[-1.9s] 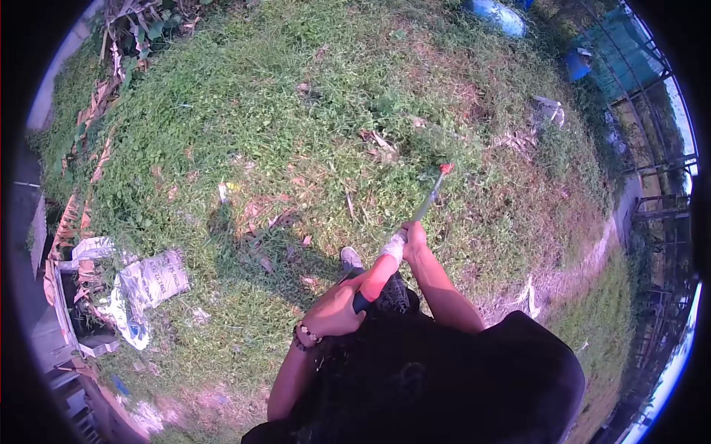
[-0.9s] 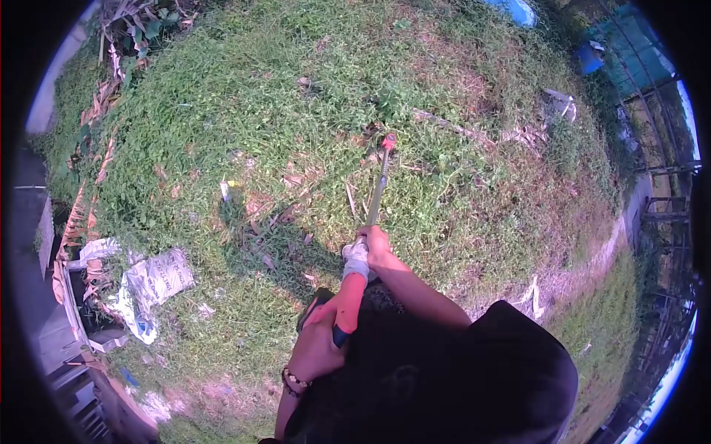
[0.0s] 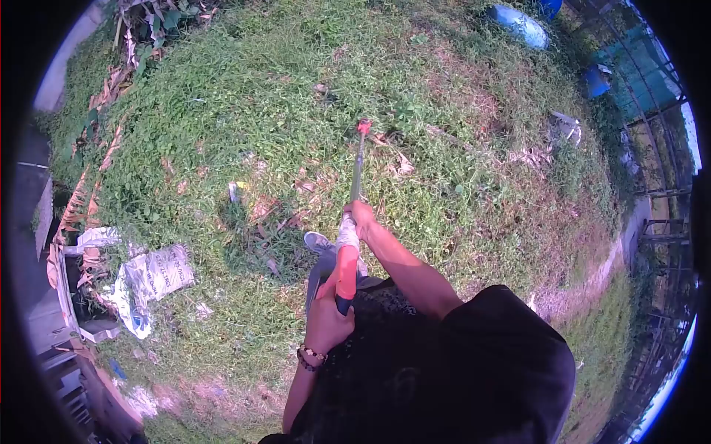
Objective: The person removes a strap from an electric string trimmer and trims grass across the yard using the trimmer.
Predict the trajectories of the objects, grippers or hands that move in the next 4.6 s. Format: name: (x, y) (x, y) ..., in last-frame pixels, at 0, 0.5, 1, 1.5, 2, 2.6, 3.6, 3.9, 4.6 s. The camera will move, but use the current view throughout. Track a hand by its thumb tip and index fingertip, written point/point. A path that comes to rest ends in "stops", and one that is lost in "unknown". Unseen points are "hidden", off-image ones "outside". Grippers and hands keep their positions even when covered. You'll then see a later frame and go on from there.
orange cordless string trimmer: (348, 231) (293, 182) (340, 183) (302, 155) (282, 144) (292, 152) (216, 173) (230, 181) (177, 176)
left hand: (348, 306)/(342, 287) (292, 240)/(283, 225) (290, 228)/(298, 200) (294, 202)/(285, 190) (304, 178)/(288, 173) (270, 183)/(268, 176) (182, 215)/(183, 204) (201, 230)/(201, 219) (184, 201)/(176, 203)
right hand: (345, 208)/(345, 208) (293, 165)/(291, 167) (357, 175)/(358, 175) (303, 151)/(303, 152) (276, 143)/(276, 145) (300, 155)/(303, 157) (230, 170)/(235, 170) (241, 178)/(247, 179) (179, 172)/(182, 176)

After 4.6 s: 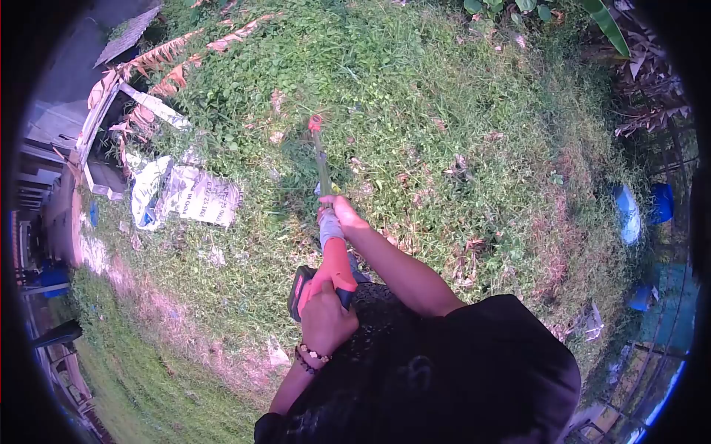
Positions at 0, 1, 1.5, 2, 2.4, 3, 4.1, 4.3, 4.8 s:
orange cordless string trimmer: (330, 226) (370, 169) (343, 83) (397, 89) (398, 59) (372, 55) (328, 39) (322, 35) (342, 55)
left hand: (346, 304)/(330, 292) (329, 208)/(330, 193) (334, 115)/(326, 102) (350, 55)/(363, 57) (390, 56)/(383, 54) (364, 60)/(355, 55) (314, 45)/(310, 41) (309, 42)/(305, 39) (287, 35)/(295, 36)
right hand: (321, 198)/(321, 204) (381, 157)/(379, 163) (343, 80)/(345, 87) (402, 110)/(399, 116) (392, 67)/(394, 72) (370, 62)/(371, 66) (329, 43)/(331, 47) (323, 39)/(324, 43) (358, 73)/(356, 79)

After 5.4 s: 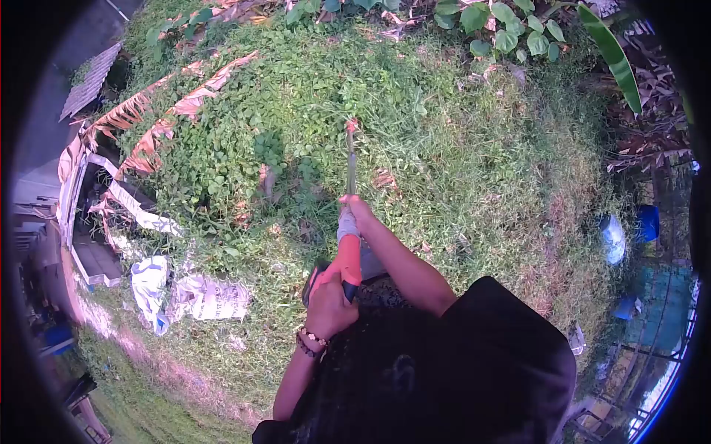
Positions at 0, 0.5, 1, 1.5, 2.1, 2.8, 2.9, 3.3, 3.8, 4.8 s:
orange cordless string trimmer: (348, 225) (360, 234) (389, 268) (355, 236) (365, 250) (360, 223) (356, 217) (358, 235) (346, 245) (368, 267)
left hand: (352, 299)/(339, 285) (340, 299)/(340, 283) (329, 292)/(341, 287) (344, 311)/(338, 292) (331, 313)/(334, 295) (361, 293)/(352, 276) (363, 290)/(354, 272) (348, 302)/(342, 284) (332, 315)/(329, 297) (343, 330)/(346, 309)
right hand: (340, 198)/(342, 202) (362, 208)/(363, 214) (400, 253)/(398, 256) (349, 210)/(354, 214) (369, 230)/(370, 233) (351, 202)/(354, 204) (343, 196)/(347, 199) (352, 218)/(352, 220) (345, 224)/(347, 227) (369, 246)/(366, 248)

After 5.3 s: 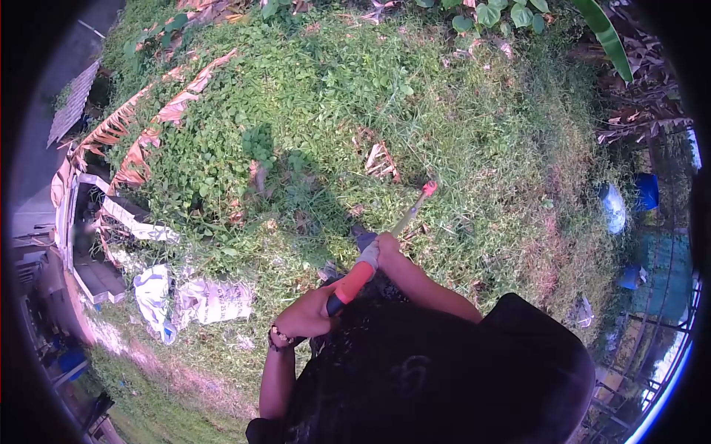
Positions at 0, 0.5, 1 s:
orange cordless string trimmer: (370, 256) (376, 223) (399, 200)
left hand: (337, 320)/(344, 305) (360, 290)/(360, 275) (389, 260)/(386, 243)
right hand: (379, 235)/(376, 239) (377, 201)/(377, 204) (394, 181)/(394, 184)

